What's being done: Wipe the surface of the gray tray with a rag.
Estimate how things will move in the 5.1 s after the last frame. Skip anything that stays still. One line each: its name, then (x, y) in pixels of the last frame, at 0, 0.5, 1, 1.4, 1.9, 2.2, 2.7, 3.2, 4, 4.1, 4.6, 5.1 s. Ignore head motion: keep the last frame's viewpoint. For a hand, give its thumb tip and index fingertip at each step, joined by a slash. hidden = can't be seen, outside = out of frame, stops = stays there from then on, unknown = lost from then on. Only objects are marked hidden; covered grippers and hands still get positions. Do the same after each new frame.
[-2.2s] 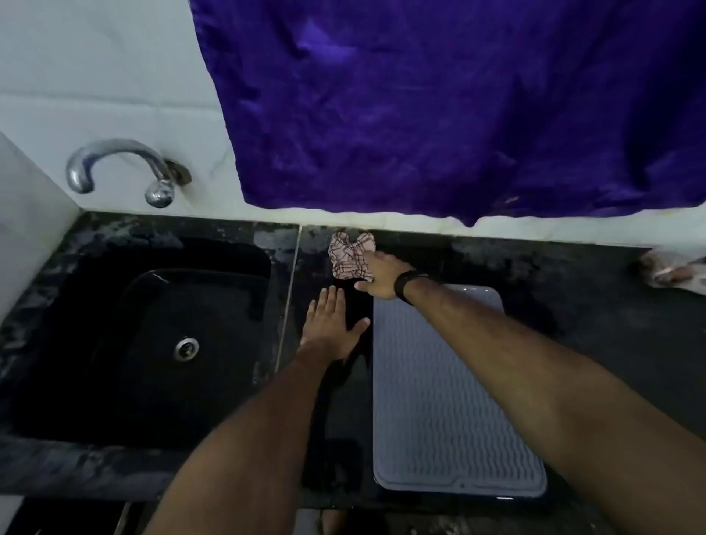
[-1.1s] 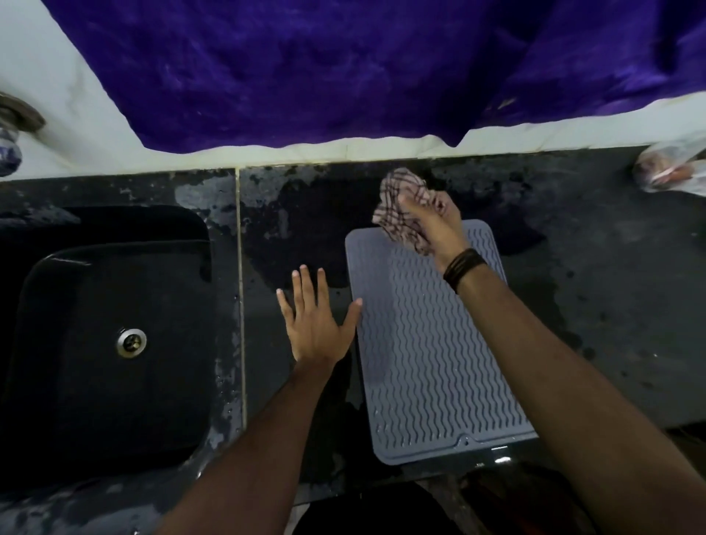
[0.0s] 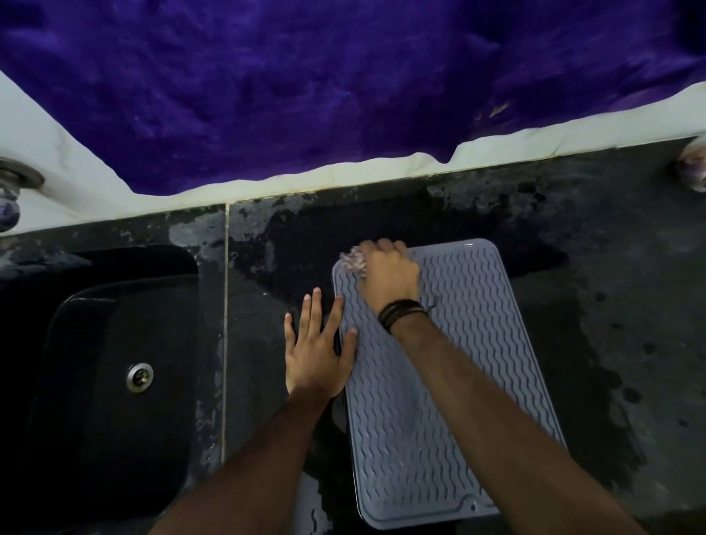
pink checkered rag: (357, 261) (416, 256) (323, 278) (402, 249) (394, 299) (361, 265) (352, 278) (359, 311) (384, 261) (367, 263) (373, 319) (362, 306)
right hand: (367, 277)/(366, 250) (423, 270)/(424, 249) (336, 278)/(327, 262) (408, 267)/(411, 242) (404, 321)/(398, 291) (361, 280)/(354, 250) (371, 284)/(361, 263) (370, 316)/(361, 293) (397, 280)/(392, 249) (376, 280)/(369, 245) (389, 331)/(376, 302) (366, 326)/(356, 299)

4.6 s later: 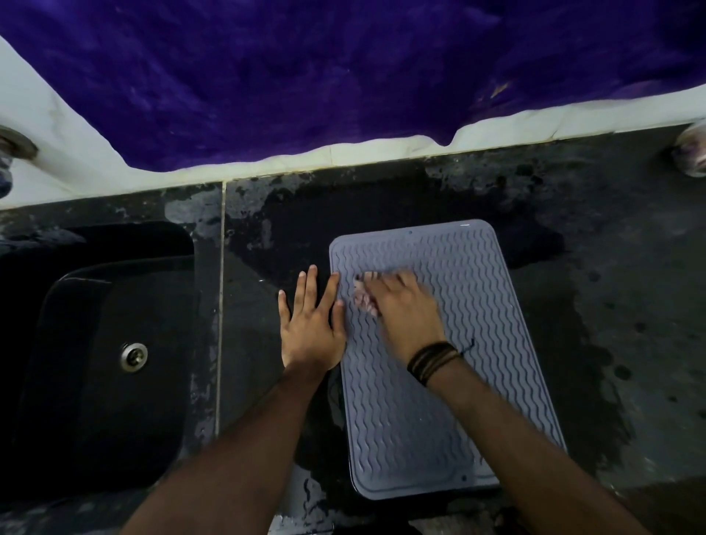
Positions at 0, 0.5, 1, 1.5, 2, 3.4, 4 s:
pink checkered rag: (368, 293) (358, 280) (344, 249) (370, 269) (387, 303) (417, 235) (370, 245)
right hand: (384, 306)/(372, 278) (362, 301)/(352, 275) (344, 264)/(338, 239) (386, 283)/(375, 252) (400, 335)/(385, 298) (426, 257)/(429, 230) (383, 253)/(375, 231)

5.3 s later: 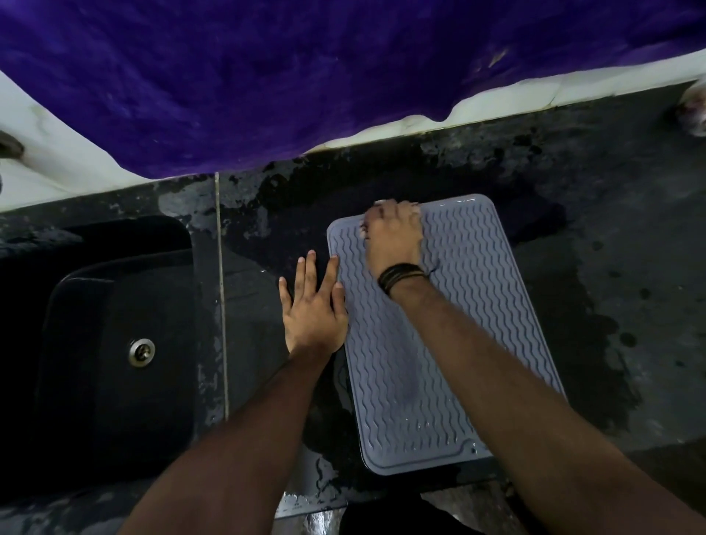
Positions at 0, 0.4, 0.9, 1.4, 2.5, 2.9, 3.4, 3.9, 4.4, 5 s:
pink checkered rag: (381, 217) (375, 225) (387, 222) (437, 205) (395, 217) (332, 233) (366, 230) (343, 221) (360, 276) (363, 263)
right hand: (376, 235)/(380, 209) (391, 238)/(382, 214) (376, 243)/(382, 211) (448, 226)/(452, 205) (386, 234)/(395, 207) (341, 240)/(330, 219) (369, 251)/(361, 221) (349, 240)/(340, 216) (371, 305)/(358, 279) (371, 287)/(359, 261)

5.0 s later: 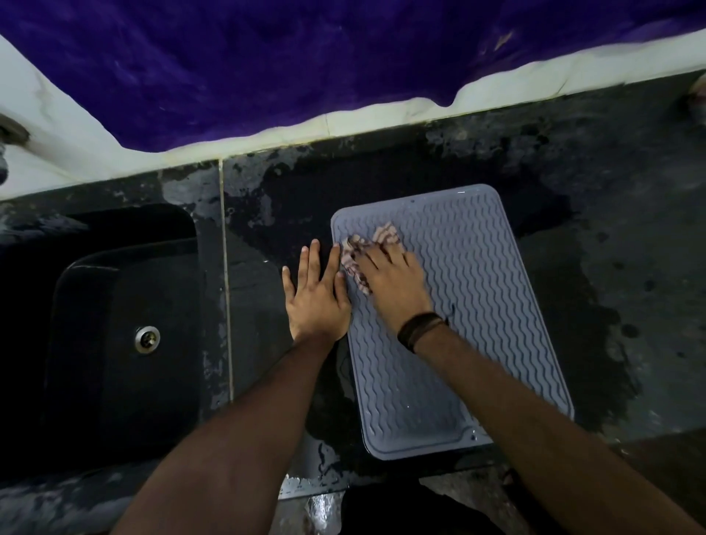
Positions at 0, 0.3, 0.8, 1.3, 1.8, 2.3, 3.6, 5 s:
pink checkered rag: (367, 253) (368, 254) (388, 262) (358, 231) (350, 244) (366, 266) (381, 333) (382, 387)
right hand: (374, 277)/(362, 251) (386, 271)/(373, 242) (399, 295)/(388, 264) (357, 247)/(349, 225) (368, 249)/(357, 230) (376, 291)/(365, 268) (392, 375)/(377, 344) (373, 426)/(377, 368)

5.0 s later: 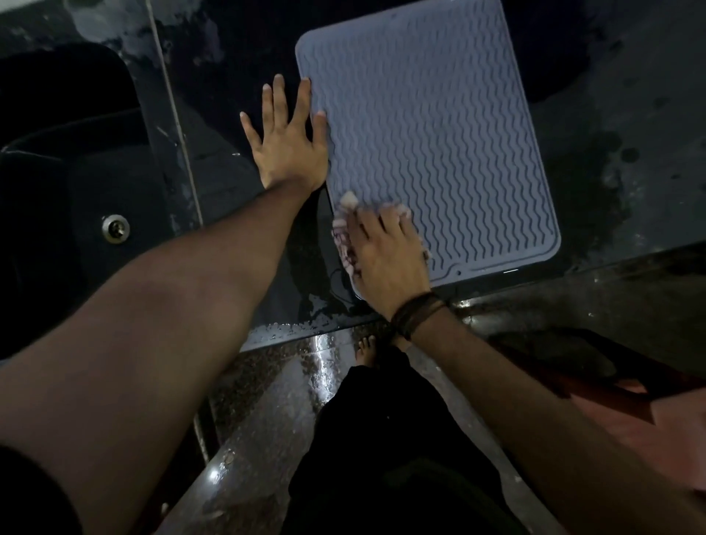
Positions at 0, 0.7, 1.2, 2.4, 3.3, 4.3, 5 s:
pink checkered rag: (366, 232) (368, 249) (380, 214) (416, 271) (428, 257) (399, 197) (363, 144)
left hand: (317, 112)/(300, 82) (329, 123)/(304, 86) (316, 133)/(285, 99) (329, 162)/(301, 132) stops
right hand: (359, 270)/(360, 213) (364, 281)/(357, 236) (382, 256)/(374, 202) (425, 303)/(399, 270) (446, 277)/(422, 246) (406, 232)/(384, 191) (373, 170)/(357, 132)

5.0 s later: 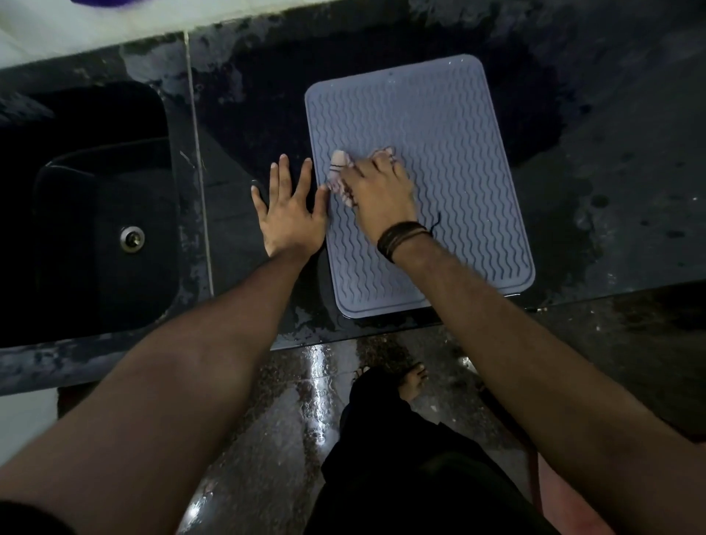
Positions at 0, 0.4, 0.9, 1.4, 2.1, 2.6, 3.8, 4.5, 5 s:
pink checkered rag: (355, 174) (377, 247) (375, 277) (360, 173) (347, 142) (331, 116) (383, 78) (407, 75) (408, 164)
right hand: (363, 197)/(350, 164) (392, 276)/(374, 250) (388, 310)/(368, 289) (360, 201)/(350, 163) (346, 167)/(335, 134) (347, 132)/(331, 99) (390, 96)/(391, 73) (410, 87)/(411, 71) (407, 196)/(394, 161)

